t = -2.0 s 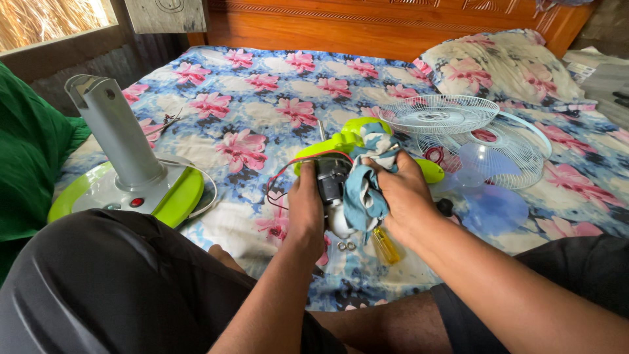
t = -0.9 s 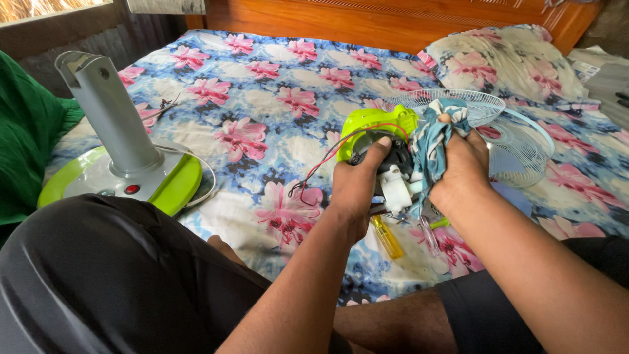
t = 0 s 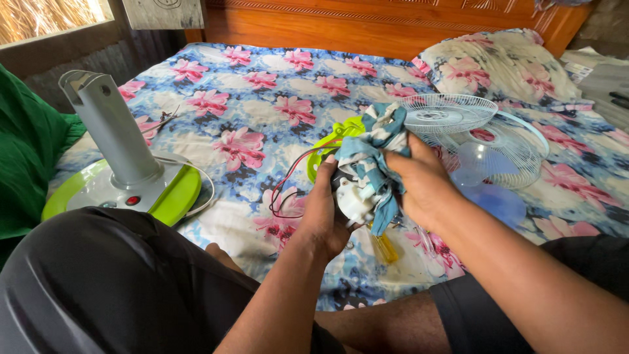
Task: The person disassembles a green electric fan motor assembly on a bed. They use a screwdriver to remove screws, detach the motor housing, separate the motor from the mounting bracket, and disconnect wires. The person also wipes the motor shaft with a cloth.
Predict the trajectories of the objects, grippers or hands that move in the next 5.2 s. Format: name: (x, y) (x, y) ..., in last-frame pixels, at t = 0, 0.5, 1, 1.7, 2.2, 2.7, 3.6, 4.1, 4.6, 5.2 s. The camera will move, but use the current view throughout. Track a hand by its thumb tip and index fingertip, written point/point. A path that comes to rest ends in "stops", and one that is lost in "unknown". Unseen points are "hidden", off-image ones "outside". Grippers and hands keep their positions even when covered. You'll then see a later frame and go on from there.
fan motor assembly with green bracket: (348, 171) (361, 178) (365, 177) (348, 172) (318, 148) (304, 144) (327, 166) (335, 172) stops
teal and white cloth: (374, 159) (405, 162) (409, 151) (451, 121) (537, 193) (513, 204) stops
small metal washer: (349, 247) (349, 247) (349, 247) (349, 247) (349, 247) (349, 247) (373, 176) (391, 122) (389, 129) hidden
left hand: (332, 158)/(361, 167) (371, 169)/(360, 168) (366, 164)/(369, 169) (334, 156)/(354, 168) (302, 140)/(335, 148) (272, 133)/(319, 138) (302, 151)/(338, 159) (310, 153)/(346, 162) stops
right hand: (381, 154)/(377, 138) (392, 150)/(386, 151) (413, 132)/(412, 127) (481, 104)/(491, 94) (537, 165)/(548, 158) (390, 218)/(373, 205) (373, 187)/(372, 186) (405, 131)/(398, 121) (395, 135)/(388, 127) (372, 154)/(369, 152)

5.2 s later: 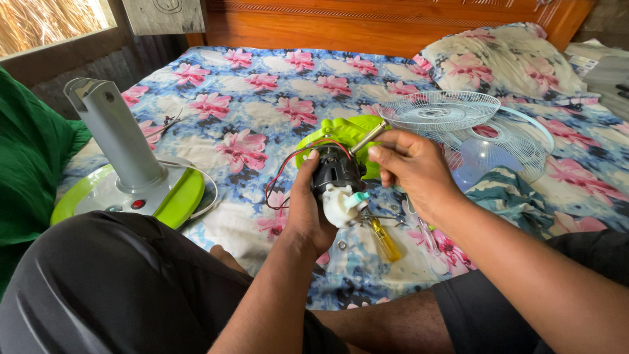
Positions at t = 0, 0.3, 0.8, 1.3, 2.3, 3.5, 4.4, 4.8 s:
fan motor assembly with green bracket: (336, 170) (314, 161) (307, 159) (316, 165) (336, 172) (342, 176) stops
small metal washer: (342, 246) (342, 246) hidden hidden (387, 120) hidden hidden hidden
left hand: (312, 154)/(347, 164) (284, 151)/(327, 155) (278, 151)/(312, 152) (287, 152)/(321, 153) (311, 156)/(348, 166) (321, 160)/(355, 168) (329, 158)/(347, 168) (321, 158)/(344, 168)
right hand: (372, 153)/(369, 151) (376, 163)/(370, 163) (349, 257)/(345, 245) (359, 206)/(354, 201) (394, 130)/(392, 121) (373, 165)/(376, 160) (367, 164)/(361, 168) (364, 164)/(358, 165)

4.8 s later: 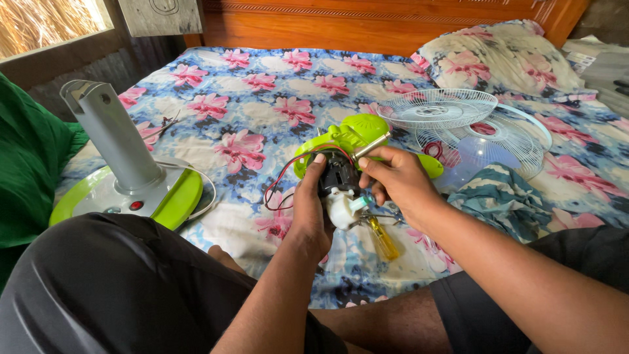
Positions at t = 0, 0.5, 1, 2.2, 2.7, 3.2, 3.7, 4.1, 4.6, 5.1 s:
fan motor assembly with green bracket: (338, 175) (338, 177) (332, 172) (344, 181) (346, 184) (345, 185) (341, 180) (330, 180) (322, 178) (296, 181)
left hand: (318, 157)/(342, 167) (324, 159)/(345, 167) (309, 156)/(343, 166) (336, 162)/(341, 168) (343, 168)/(341, 172) (342, 168)/(333, 175) (332, 164)/(334, 170) (322, 164)/(332, 174) (311, 161)/(330, 172) (278, 169)/(298, 179)
right hand: (362, 162)/(356, 163) (362, 164)/(357, 162) (390, 136)/(382, 157) (360, 169)/(357, 162) (366, 169)/(370, 170) (365, 178)/(365, 177) (369, 162)/(367, 165) (393, 131)/(386, 147) (440, 106)/(434, 118) (451, 144)/(451, 147)

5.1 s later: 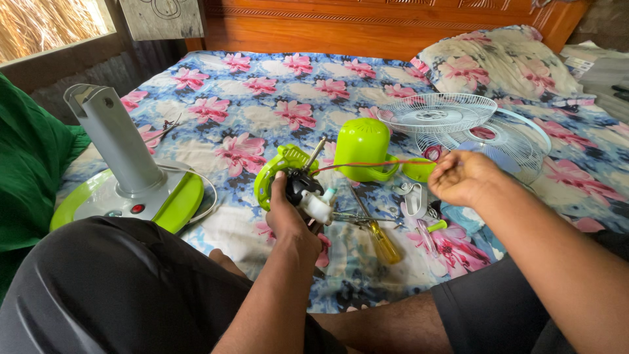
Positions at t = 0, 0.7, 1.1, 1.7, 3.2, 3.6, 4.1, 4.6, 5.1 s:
fan motor assembly with green bracket: (295, 186) (275, 201) (268, 201) (276, 197) (284, 177) (280, 177) (282, 179) (289, 171) (288, 172)
clear-handled tester screwdriver: (358, 218) (358, 218) (358, 218) (379, 195) (347, 185) (338, 188) (346, 187) (344, 195) (348, 196)
left hand: (278, 174)/(298, 183) (251, 192)/(278, 192) (249, 197)/(291, 190) (253, 198)/(284, 190) (262, 169)/(286, 166) (249, 170)/(283, 166) (257, 169)/(287, 169) (273, 159)/(291, 160) (274, 160)/(278, 163)
right hand: (449, 148)/(449, 151) (401, 160)/(392, 155) (389, 207)/(386, 204) (379, 168)/(376, 175) (359, 182)/(350, 197) (350, 186)/(344, 202) (349, 195)/(351, 193) (360, 195)/(345, 205) (355, 195)/(355, 211)

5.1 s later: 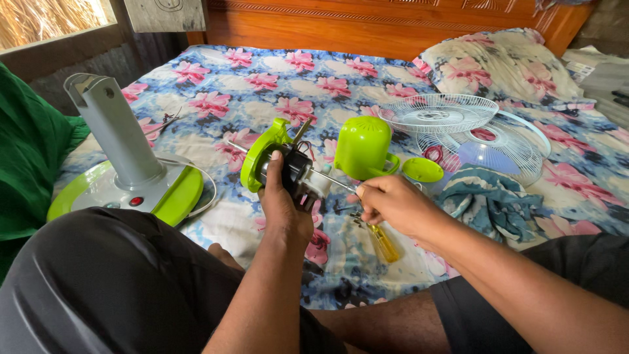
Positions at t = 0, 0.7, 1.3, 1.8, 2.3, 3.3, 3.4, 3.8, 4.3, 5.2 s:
fan motor assembly with green bracket: (289, 167) (289, 168) (295, 169) (298, 171) (292, 171) (269, 148) (268, 146) (281, 148) (286, 170) (285, 172)
clear-handled tester screwdriver: (354, 190) (360, 193) (354, 190) (365, 196) (361, 187) (336, 168) (346, 173) (351, 170) (347, 208) (343, 197)
left hand: (276, 155)/(280, 158) (272, 158)/(293, 159) (281, 159)/(299, 161) (285, 158)/(302, 163) (275, 159)/(292, 160) (246, 139)/(269, 134) (248, 136)/(272, 132) (269, 134)/(287, 137) (277, 157)/(291, 162) (273, 159)/(290, 164)
right hand: (356, 192)/(356, 208) (362, 186)/(344, 199) (361, 197)/(350, 202) (367, 191)/(347, 199) (372, 172)/(348, 185) (346, 179)/(336, 166) (364, 153)/(339, 162) (362, 179)/(352, 172) (347, 206)/(333, 213) (341, 206)/(341, 208)

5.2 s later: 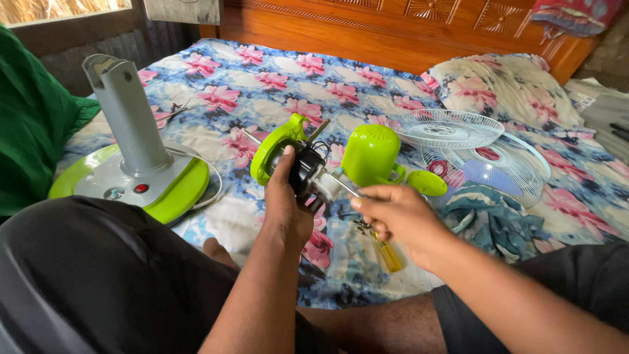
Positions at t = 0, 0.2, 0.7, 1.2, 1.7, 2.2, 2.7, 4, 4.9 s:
fan motor assembly with green bracket: (299, 164) (300, 166) (301, 168) (305, 172) (307, 174) (313, 174) (313, 174) (316, 175) (295, 179)
clear-handled tester screwdriver: (355, 194) (366, 203) (370, 211) (363, 206) (383, 223) (382, 235) (380, 230) (386, 231) (390, 206)
left hand: (289, 151)/(304, 157) (289, 152)/(306, 158) (295, 154)/(301, 160) (299, 156)/(309, 163) (305, 160)/(305, 165) (311, 161)/(306, 165) (313, 162)/(303, 167) (320, 163)/(308, 171) (277, 165)/(302, 164)
right hand: (354, 203)/(353, 205) (375, 191)/(350, 202) (363, 205)/(359, 214) (358, 216)/(354, 212) (367, 208)/(363, 220) (361, 219)/(366, 223) (359, 207)/(357, 223) (359, 208)/(359, 219) (402, 195)/(389, 194)

